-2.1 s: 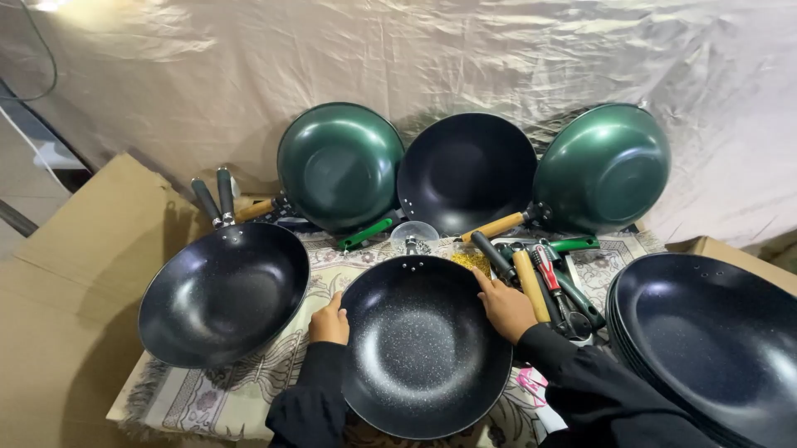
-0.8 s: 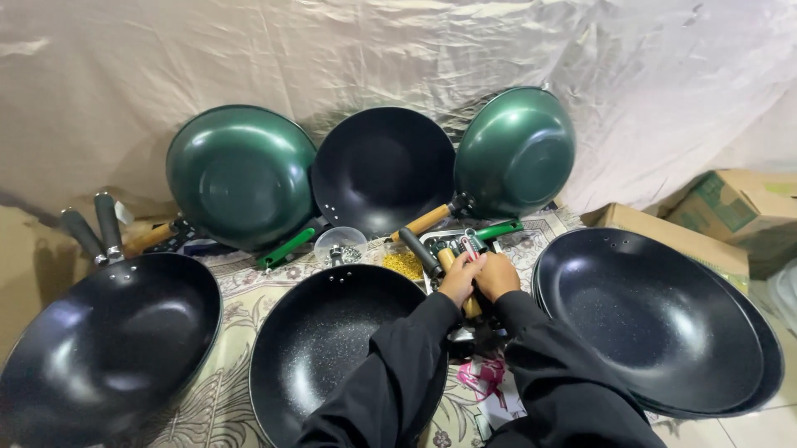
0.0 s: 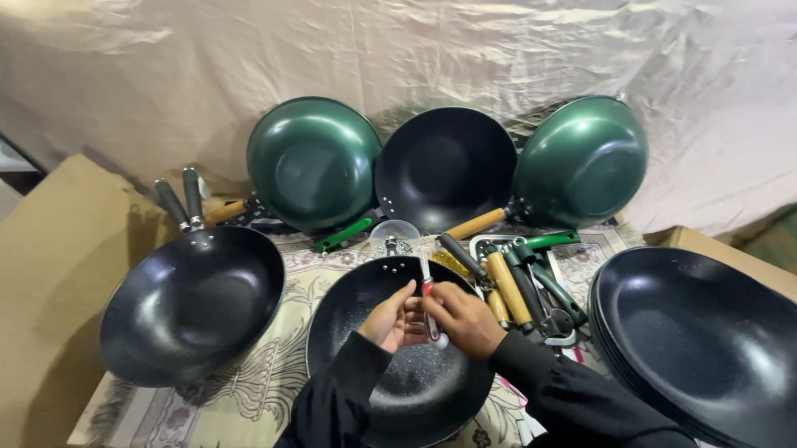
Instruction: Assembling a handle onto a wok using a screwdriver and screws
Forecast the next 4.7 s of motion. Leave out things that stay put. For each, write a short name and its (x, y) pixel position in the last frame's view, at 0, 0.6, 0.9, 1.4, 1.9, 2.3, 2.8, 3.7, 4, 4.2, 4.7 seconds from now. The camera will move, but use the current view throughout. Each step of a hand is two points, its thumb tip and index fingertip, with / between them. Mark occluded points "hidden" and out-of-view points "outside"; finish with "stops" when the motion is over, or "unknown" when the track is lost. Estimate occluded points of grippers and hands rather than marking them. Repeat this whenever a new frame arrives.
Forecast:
red-and-white flag-pattern screwdriver: (428, 296) (397, 312) stops
left hand: (412, 283)/(431, 305) (394, 311)/(405, 319) (392, 313)/(400, 324) (392, 318)/(401, 323) (394, 321)/(399, 310) (405, 317)/(388, 300) (400, 324)/(394, 300) (405, 320)/(392, 301) (407, 320)/(389, 303) (403, 325)/(395, 303) (410, 320)/(392, 303)
right hand: (426, 311)/(421, 297) (410, 363)/(397, 320) (402, 366)/(395, 325) (403, 365)/(394, 324) (408, 360)/(402, 315) (403, 342)/(416, 322) (415, 339)/(405, 324) (406, 343)/(397, 326) (407, 346)/(398, 329) (415, 340)/(399, 321) (411, 340)/(398, 321)

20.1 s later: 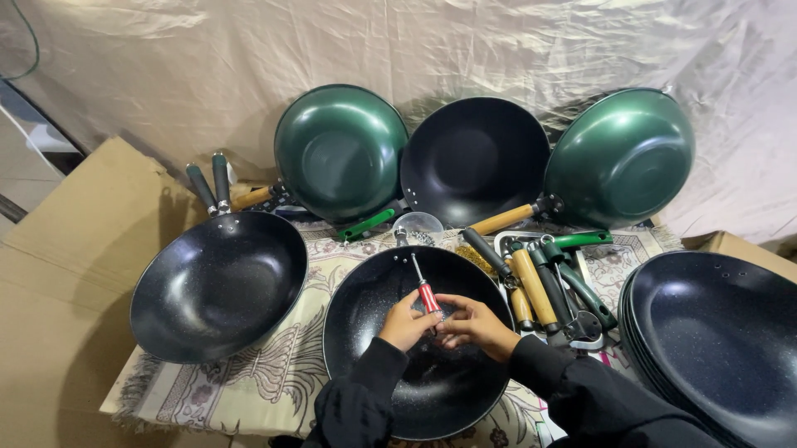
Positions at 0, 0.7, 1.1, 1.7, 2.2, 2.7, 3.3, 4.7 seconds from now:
red-and-white flag-pattern screwdriver: (427, 296) (424, 295) (409, 297) stops
left hand: (443, 318)/(421, 293) (443, 323)/(417, 292) (417, 323)/(401, 289) (411, 327)/(399, 293) (411, 326)/(400, 292) (413, 323)/(398, 293) (414, 322)/(396, 292) (415, 319)/(389, 290)
right hand: (438, 328)/(438, 297) (433, 334)/(433, 304) (421, 330)/(415, 305) (411, 335)/(407, 307) (413, 333)/(408, 307) (409, 335)/(418, 307) stops

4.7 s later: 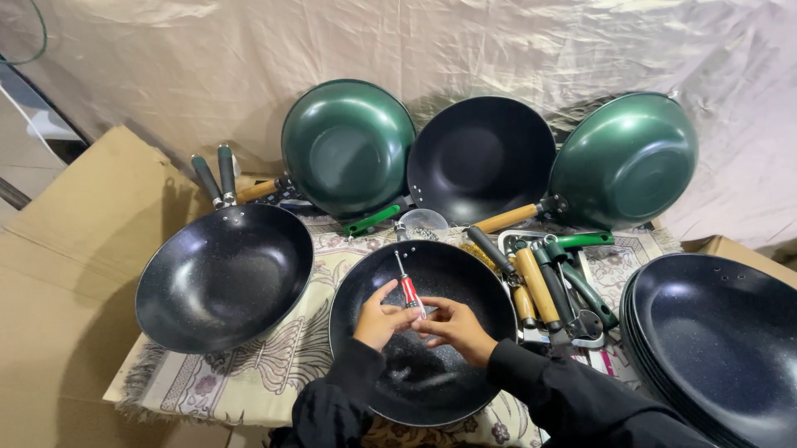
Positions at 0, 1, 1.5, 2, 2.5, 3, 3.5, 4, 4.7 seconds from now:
left hand: (417, 313)/(392, 285) (418, 314)/(398, 281) (421, 315)/(397, 282) (421, 314)/(402, 278) (421, 313)/(408, 280) (421, 314)/(416, 284) stops
right hand: (414, 327)/(420, 301) (418, 325)/(422, 299) (417, 325)/(424, 301) (419, 314)/(424, 300) (424, 308)/(425, 293) (421, 315)/(429, 297) (421, 313)/(426, 297) (427, 306)/(424, 296) (428, 302)/(427, 292)

